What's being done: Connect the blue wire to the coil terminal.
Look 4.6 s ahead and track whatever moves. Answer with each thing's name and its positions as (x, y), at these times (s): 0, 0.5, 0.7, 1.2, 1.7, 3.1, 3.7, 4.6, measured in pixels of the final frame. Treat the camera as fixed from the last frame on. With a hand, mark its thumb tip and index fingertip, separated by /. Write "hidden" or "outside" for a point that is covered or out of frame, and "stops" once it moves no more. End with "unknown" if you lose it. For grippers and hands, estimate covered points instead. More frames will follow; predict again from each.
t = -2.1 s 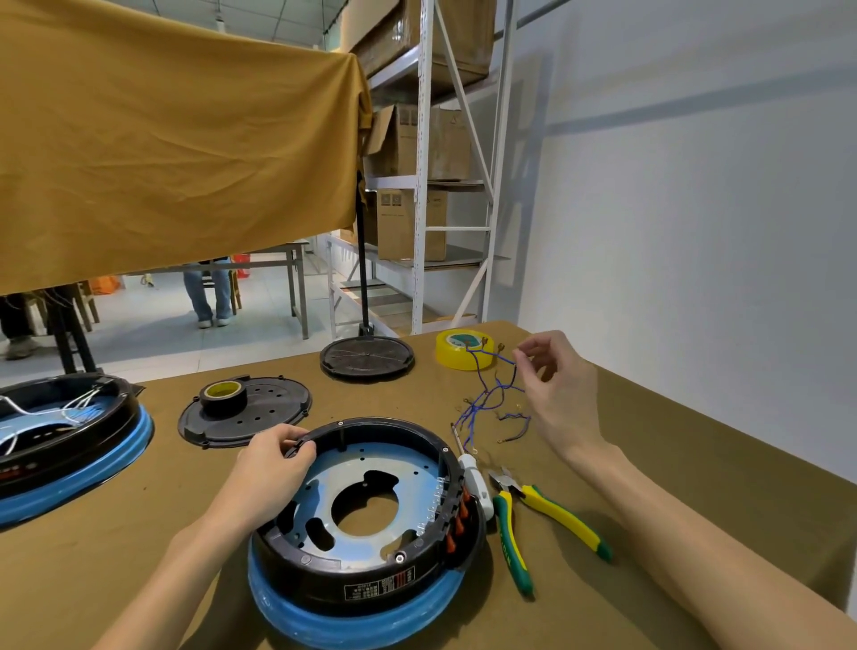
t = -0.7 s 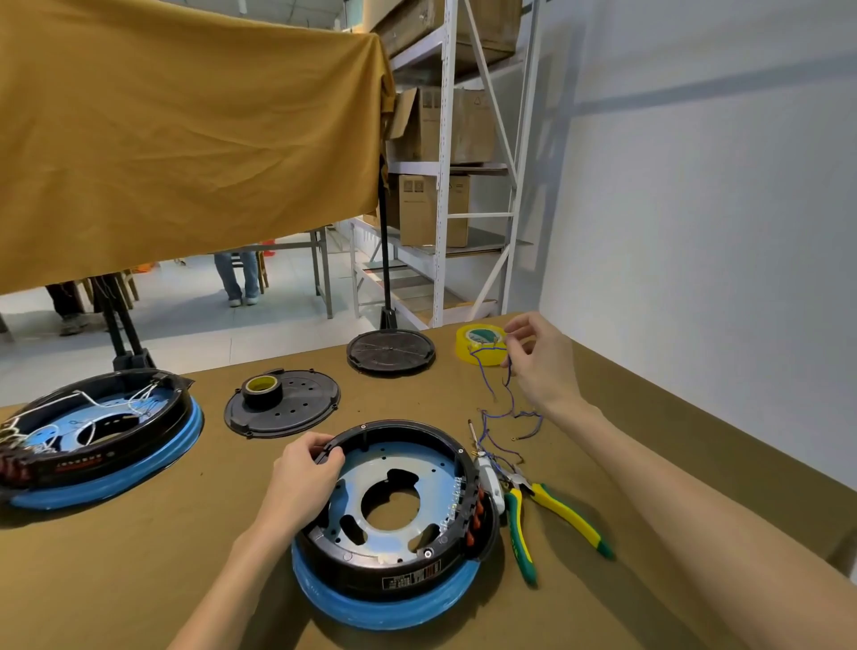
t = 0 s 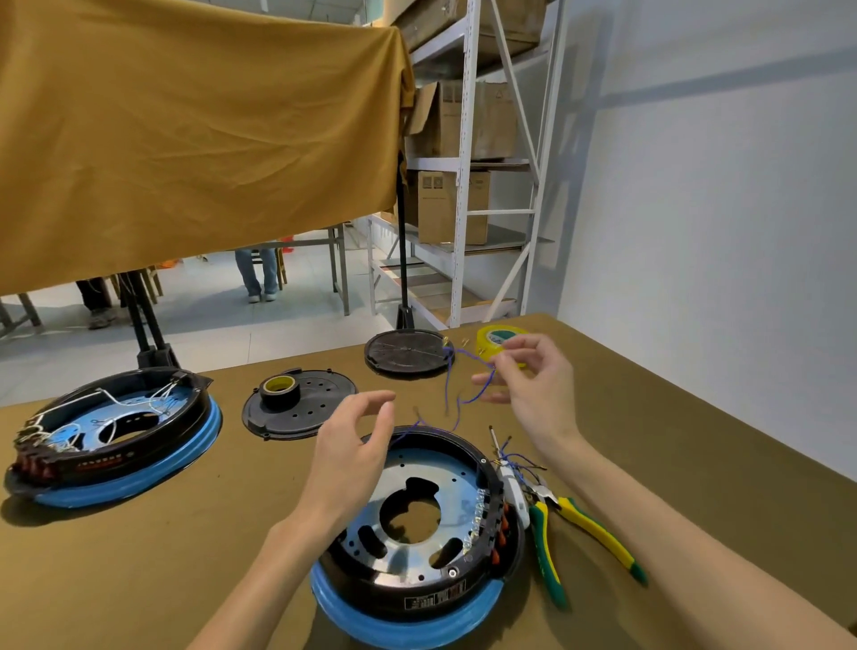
round black and blue housing: (418, 531) (418, 531) (414, 536) (409, 537) (414, 536) (419, 565) (420, 574) (436, 589)
blue wire with brass terminals: (471, 391) (441, 462) (441, 452) (443, 493) (440, 494) (401, 553) (401, 553) (424, 530)
left hand: (389, 403)/(396, 390) (420, 432)/(433, 451) (434, 458)/(448, 445) (443, 495)/(450, 491) (432, 498)/(437, 501) (365, 462)/(376, 443) (364, 469)/(380, 454) (374, 477)/(378, 474)
right hand: (501, 354)/(504, 348) (481, 438)/(480, 433) (472, 462)/(469, 447) (455, 446)/(441, 429) (446, 440)/(429, 428) (453, 472)/(446, 437) (409, 464)/(412, 452) (409, 495)/(407, 500)

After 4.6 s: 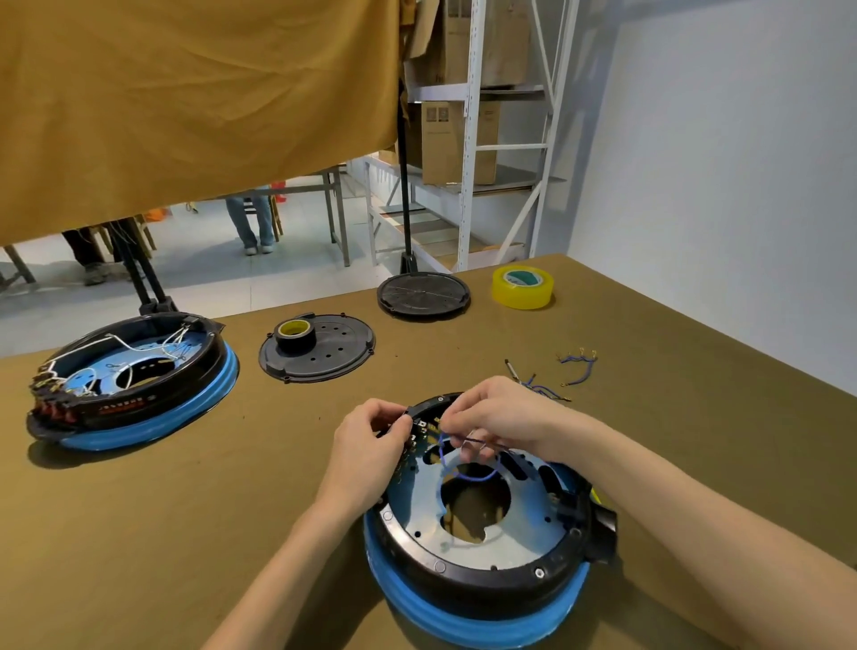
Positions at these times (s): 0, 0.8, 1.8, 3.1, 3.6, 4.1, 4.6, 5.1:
blue wire with brass terminals: (462, 462) (448, 492) (441, 492) (440, 489) (437, 490) (426, 493) (439, 490) (437, 488)
right hand: (444, 430)/(442, 435) (434, 441)/(436, 453) (428, 437)/(430, 450) (427, 434)/(428, 444) (425, 435)/(426, 443) (413, 447)/(417, 445) (424, 452)/(424, 454) (426, 444)/(421, 452)

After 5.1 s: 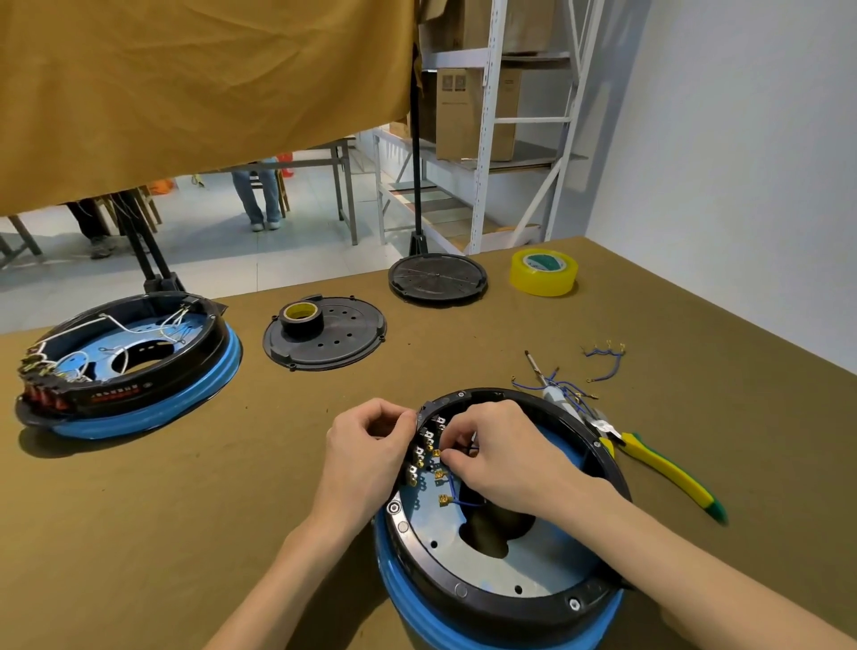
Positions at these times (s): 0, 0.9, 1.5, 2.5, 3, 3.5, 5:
blue wire with brass terminals: (455, 496) (455, 495) (443, 501) (434, 507) (450, 503) (451, 503) (432, 501)
left hand: (413, 410)/(420, 422) (416, 406)/(420, 423) (415, 422)/(417, 437) (413, 439)/(419, 441) (414, 436)/(413, 432) (413, 436)/(413, 439) (419, 435)/(409, 432)
right hand: (443, 446)/(438, 454) (447, 442)/(439, 451) (431, 446)/(434, 455) (424, 449)/(431, 456) (454, 436)/(445, 446) (438, 437)/(438, 447) (422, 460)/(426, 467)

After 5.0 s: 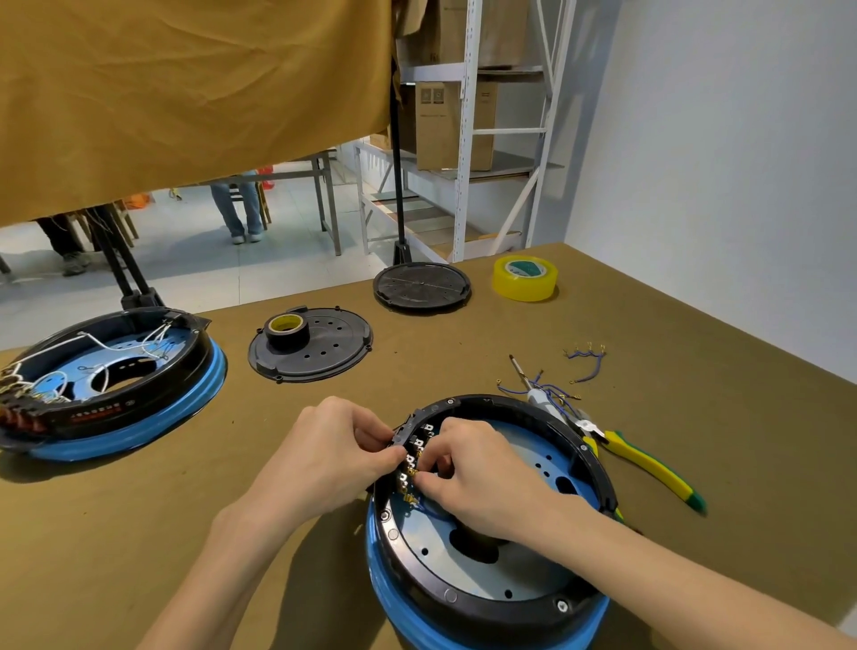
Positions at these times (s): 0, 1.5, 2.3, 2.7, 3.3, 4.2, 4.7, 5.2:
blue wire with brass terminals: (423, 507) (422, 509) (425, 490) (419, 493) (415, 492) (411, 486) (428, 504) (422, 501)
left hand: (408, 442)/(398, 439) (407, 446)/(393, 442) (407, 444)/(399, 449) (410, 443)/(401, 445) (410, 441)/(395, 446) (407, 440)/(388, 452) (406, 434)/(401, 450) (404, 436)/(400, 457)
right hand: (412, 466)/(417, 474) (421, 469)/(425, 487) (394, 491)/(402, 483) (407, 490)/(411, 486) (407, 488)/(410, 490) (409, 482)/(416, 496) (417, 458)/(422, 462) (418, 457)/(424, 467)

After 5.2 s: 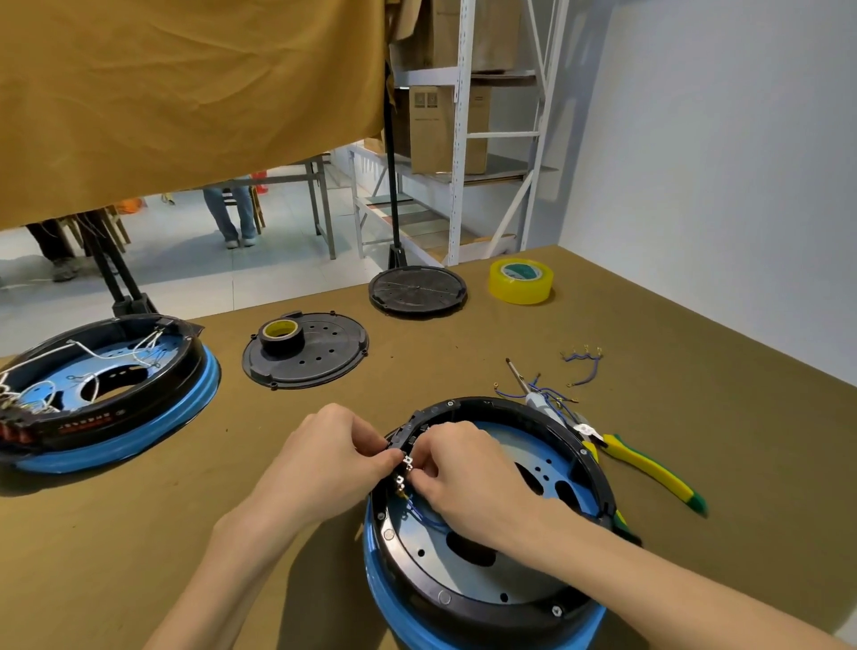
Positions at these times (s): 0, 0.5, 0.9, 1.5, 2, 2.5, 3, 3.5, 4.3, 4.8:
round black and blue housing: (489, 525) (490, 527) (488, 529) (487, 523) (488, 524) (488, 524) (491, 527) (484, 521) (474, 516) (475, 514)
blue wire with brass terminals: (420, 509) (437, 516) (448, 517) (452, 515) (432, 511) (414, 491) (461, 503) (542, 520) (534, 500) (526, 503)
left hand: (401, 443)/(397, 465) (406, 445)/(398, 460) (406, 445)/(400, 445) (401, 442)/(414, 441) (401, 439)/(412, 422) (407, 439)/(381, 410) (423, 434)/(414, 401) (566, 535)/(559, 506) (552, 496)/(561, 499) (553, 493)/(565, 494)
right hand: (415, 464)/(422, 474) (420, 455)/(425, 461) (424, 454)/(427, 463) (430, 443)/(435, 456) (412, 453)/(433, 452) (400, 482)/(402, 483) (452, 433)/(456, 442) (540, 392)/(539, 422) (521, 387)/(519, 397) (521, 386)/(518, 394)

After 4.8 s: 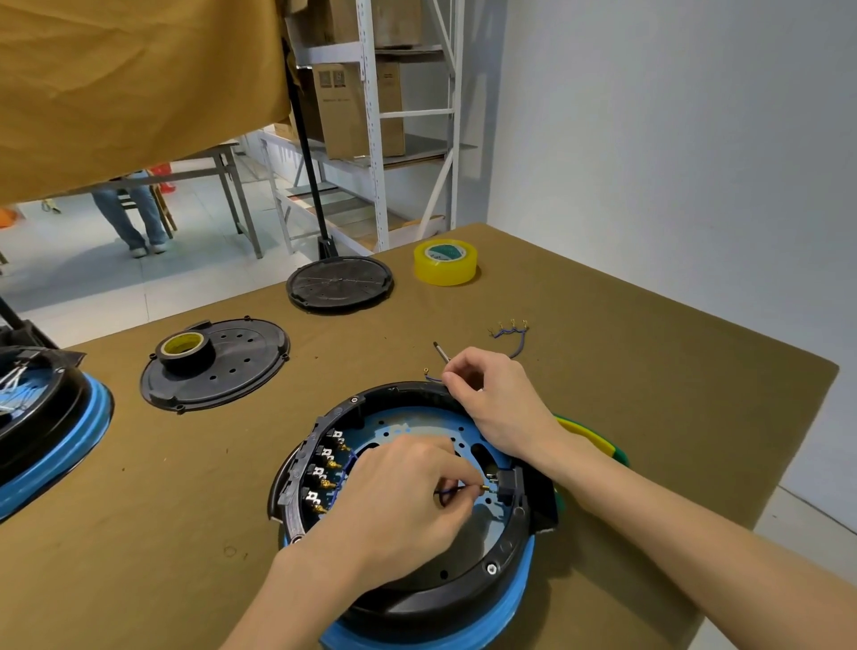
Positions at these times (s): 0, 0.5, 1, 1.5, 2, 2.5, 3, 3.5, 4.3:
round black and blue housing: (408, 512) (408, 512) (408, 518) (398, 517) (386, 514) (384, 508) (389, 500) stops
blue wire with brass terminals: (458, 490) (459, 493) (466, 492) (466, 479) (455, 476) (450, 472) (398, 498) stops
white-handled screwdriver: (442, 352) (442, 352) (442, 352) (442, 352) (442, 352) (442, 352) (442, 352) (442, 352) (460, 392)
left hand: (480, 477)/(494, 475) (484, 479)/(494, 483) (482, 483)/(489, 482) (475, 477)/(477, 481) (467, 466)/(469, 470) (455, 448)/(453, 434) (383, 410)/(376, 364) (377, 413)/(377, 368) (377, 413)/(378, 371)
right hand: (446, 371)/(444, 379) (447, 372)/(444, 381) (486, 430)/(505, 424) (495, 455)/(496, 414) (481, 448)/(482, 407) (472, 414)/(480, 413) (511, 340)/(520, 342) (475, 357)/(473, 368) (451, 387)/(479, 392)

